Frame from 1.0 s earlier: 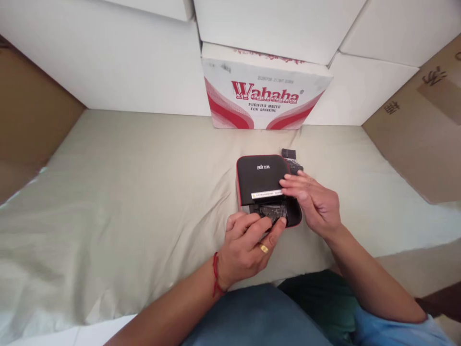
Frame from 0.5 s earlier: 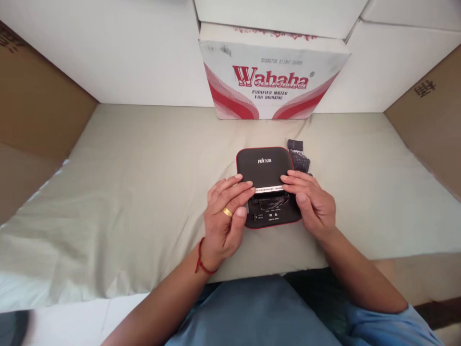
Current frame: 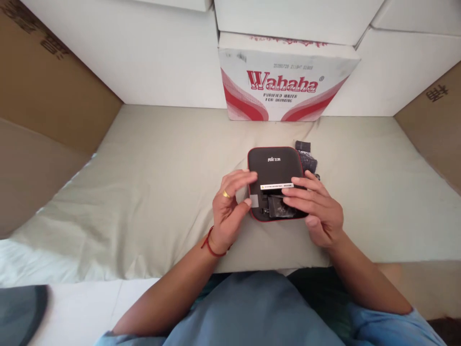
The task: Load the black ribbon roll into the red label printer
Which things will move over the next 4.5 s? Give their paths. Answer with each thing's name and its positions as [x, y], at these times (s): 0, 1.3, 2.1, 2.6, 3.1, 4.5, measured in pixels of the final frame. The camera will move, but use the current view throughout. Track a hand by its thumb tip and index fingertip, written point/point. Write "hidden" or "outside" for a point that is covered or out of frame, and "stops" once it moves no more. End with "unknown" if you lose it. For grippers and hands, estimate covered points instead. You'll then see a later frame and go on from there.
black ribbon roll: [279, 206] [279, 206] [278, 179] [326, 198] [318, 190] [271, 176]
left hand: [252, 198]/[254, 178] [257, 196]/[238, 154] [257, 196]/[249, 157] [233, 178]/[237, 172] [236, 187]/[238, 190] [271, 219]/[281, 208]
right hand: [306, 218]/[282, 198] [300, 222]/[285, 219] [283, 177]/[275, 175] [332, 197]/[327, 191] [326, 200]/[302, 188] [300, 223]/[286, 211]

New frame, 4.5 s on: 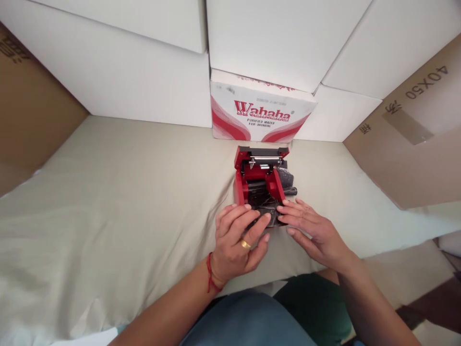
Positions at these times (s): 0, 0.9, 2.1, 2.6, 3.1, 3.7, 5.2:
red and black label printer: [260, 188] [260, 188] [263, 195] [263, 195] [264, 197] [263, 193] [262, 189]
black ribbon roll: [259, 190] [258, 191] [265, 215] [265, 215] [265, 215] [265, 215] [273, 197]
left hand: [261, 230]/[271, 218] [261, 230]/[273, 222] [245, 221]/[242, 194] [245, 209]/[228, 168] [244, 208]/[217, 169] [245, 208]/[227, 170] [220, 202]/[224, 207]
right hand: [287, 231]/[274, 221] [289, 149]/[279, 134] [279, 230]/[267, 217] [285, 228]/[272, 221] [287, 231]/[274, 223] [272, 187]/[265, 193] [282, 199]/[270, 192]

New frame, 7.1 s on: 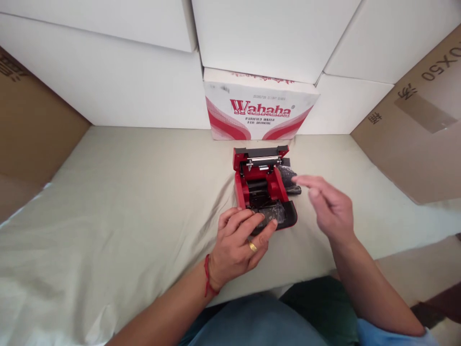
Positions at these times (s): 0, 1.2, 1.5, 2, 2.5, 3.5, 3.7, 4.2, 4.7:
red and black label printer: [264, 189] [265, 197] [263, 198] [264, 197] [264, 199] [264, 193] stops
black ribbon roll: [259, 190] [271, 215] [271, 215] [271, 215] [271, 215] [258, 193] [259, 194] [260, 190] [260, 187]
left hand: [263, 232]/[275, 225] [239, 211]/[238, 187] [242, 195]/[233, 169] [246, 207]/[236, 170] [246, 211]/[229, 169] [245, 218]/[237, 173] stops
right hand: [306, 191]/[293, 183] [291, 196]/[276, 188] [289, 215]/[272, 206] [290, 233]/[277, 219] [286, 234]/[277, 218] [268, 190]/[264, 189] [270, 191]/[266, 190] [269, 184]/[263, 186] [268, 189]/[259, 182]

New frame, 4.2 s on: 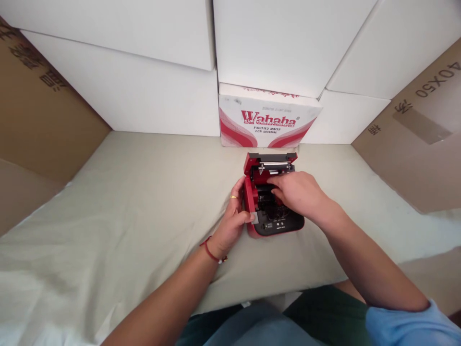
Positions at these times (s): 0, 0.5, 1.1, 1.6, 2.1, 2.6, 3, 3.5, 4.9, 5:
black ribbon roll: [267, 194] [267, 191] [286, 204] [303, 214] [301, 215] [306, 237] [283, 198] [270, 194] [269, 199] [271, 195]
left hand: [253, 218]/[247, 177] [253, 218]/[247, 178] [252, 217]/[247, 177] [251, 216]/[246, 178] [253, 217]/[248, 177] [254, 215]/[248, 176] [253, 217]/[248, 177] [253, 217]/[248, 177] [255, 223]/[251, 201] [254, 222]/[251, 201]

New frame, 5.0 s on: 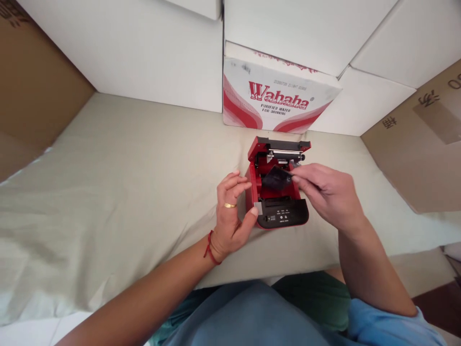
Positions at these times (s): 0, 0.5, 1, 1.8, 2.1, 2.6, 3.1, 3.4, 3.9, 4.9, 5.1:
black ribbon roll: [274, 181] [271, 189] [271, 186] [280, 212] [282, 210] [282, 210] [282, 210] [282, 210] [271, 185] hidden hidden
left hand: [253, 208]/[253, 186] [263, 232]/[278, 218] [267, 230]/[288, 220] [268, 226]/[283, 224] [265, 223]/[275, 205] [256, 206]/[261, 183] [256, 206]/[236, 157] [257, 208]/[239, 160] [234, 188]/[235, 194] [248, 177]/[226, 195] [238, 175]/[228, 199]
right hand: [294, 179]/[281, 182] [309, 222]/[290, 217] [309, 220]/[288, 212] [307, 192]/[286, 186] [300, 199]/[283, 195] [308, 220]/[287, 212] [309, 228]/[288, 214] [308, 225]/[291, 215] [278, 182]/[270, 181] unknown

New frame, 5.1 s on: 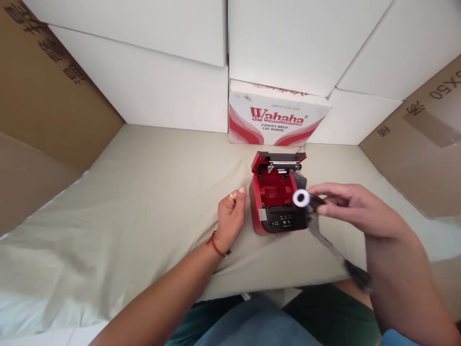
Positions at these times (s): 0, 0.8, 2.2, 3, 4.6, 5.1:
black ribbon roll: hidden [275, 194] [289, 212] [289, 212] [275, 193] [327, 208]
left hand: [245, 187]/[236, 210] [276, 233]/[293, 225] [255, 200]/[253, 174] [264, 211]/[271, 199] unknown

